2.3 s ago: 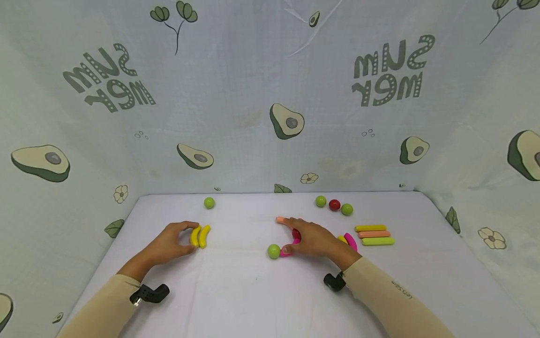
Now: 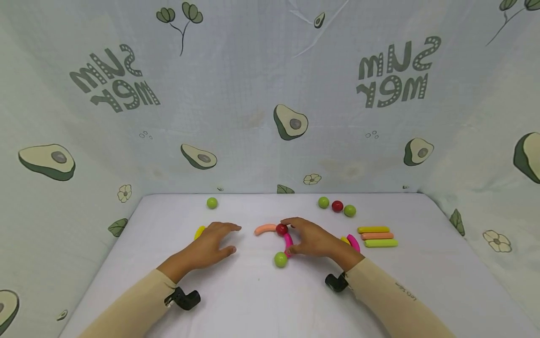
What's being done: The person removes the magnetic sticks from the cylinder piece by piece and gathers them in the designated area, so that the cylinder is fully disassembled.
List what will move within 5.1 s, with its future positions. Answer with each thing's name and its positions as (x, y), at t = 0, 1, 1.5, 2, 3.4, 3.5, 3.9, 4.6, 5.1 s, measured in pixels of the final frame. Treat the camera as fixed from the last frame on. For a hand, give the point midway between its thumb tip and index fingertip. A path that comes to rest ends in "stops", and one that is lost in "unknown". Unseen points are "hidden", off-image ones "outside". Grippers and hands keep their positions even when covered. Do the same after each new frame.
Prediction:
peach curved magnetic stick: (265, 228) (265, 232) (263, 233) (256, 237) (256, 243) (257, 244) (258, 245) (244, 241) (226, 235)
left hand: (247, 240) (275, 235) (275, 239) (270, 241) (269, 249) (269, 249) (272, 249) (259, 244) (240, 239)

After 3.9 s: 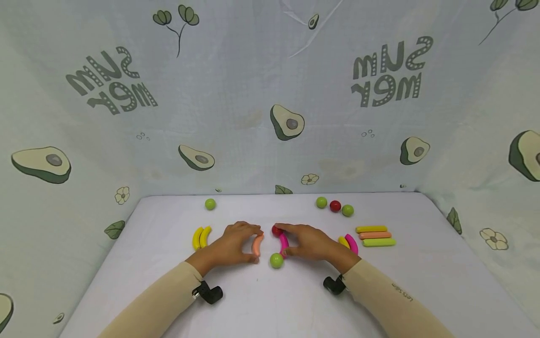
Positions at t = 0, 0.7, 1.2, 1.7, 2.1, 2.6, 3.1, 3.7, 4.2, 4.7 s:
peach curved magnetic stick: (256, 245) (243, 241) (224, 235) (212, 235) (202, 234) (194, 234) (189, 236) stops
left hand: (271, 249) (257, 244) (238, 239) (225, 238) (215, 236) (207, 236) (201, 237) (201, 240) (203, 242) (210, 234)

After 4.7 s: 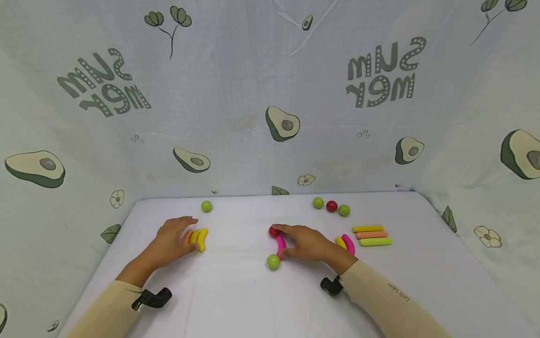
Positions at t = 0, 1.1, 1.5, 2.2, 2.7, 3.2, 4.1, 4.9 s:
green magnetic ball: (273, 262) (273, 262) (273, 261) (272, 262) (271, 263) (266, 265) (226, 225) (207, 213)
left hand: (206, 237) (273, 263) (286, 266) (287, 266) (286, 268) (279, 267) (236, 227) (215, 214)

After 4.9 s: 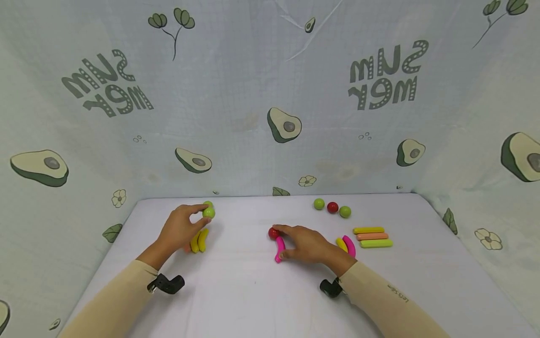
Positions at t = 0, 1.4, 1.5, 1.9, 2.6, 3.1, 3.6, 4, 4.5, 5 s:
green magnetic ball: (208, 213) (196, 205) stops
left hand: (216, 214) (204, 205) (204, 205) (204, 206) (205, 201) (237, 204) (263, 224) (275, 234) (285, 236) (285, 236)

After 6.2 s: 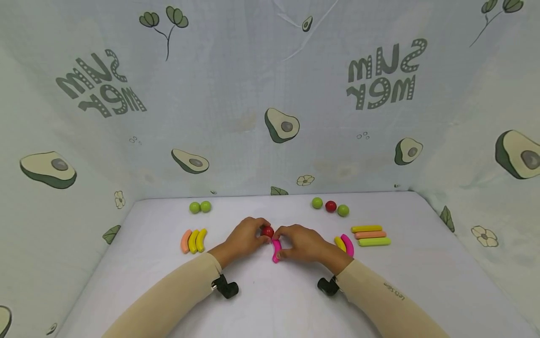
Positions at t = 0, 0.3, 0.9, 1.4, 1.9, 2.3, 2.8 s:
red magnetic ball: (267, 232) (263, 230) (242, 224) (221, 211) (200, 205) (189, 205) (181, 208)
left hand: (279, 234) (274, 233) (253, 226) (231, 214) (209, 206) (198, 206) (189, 210)

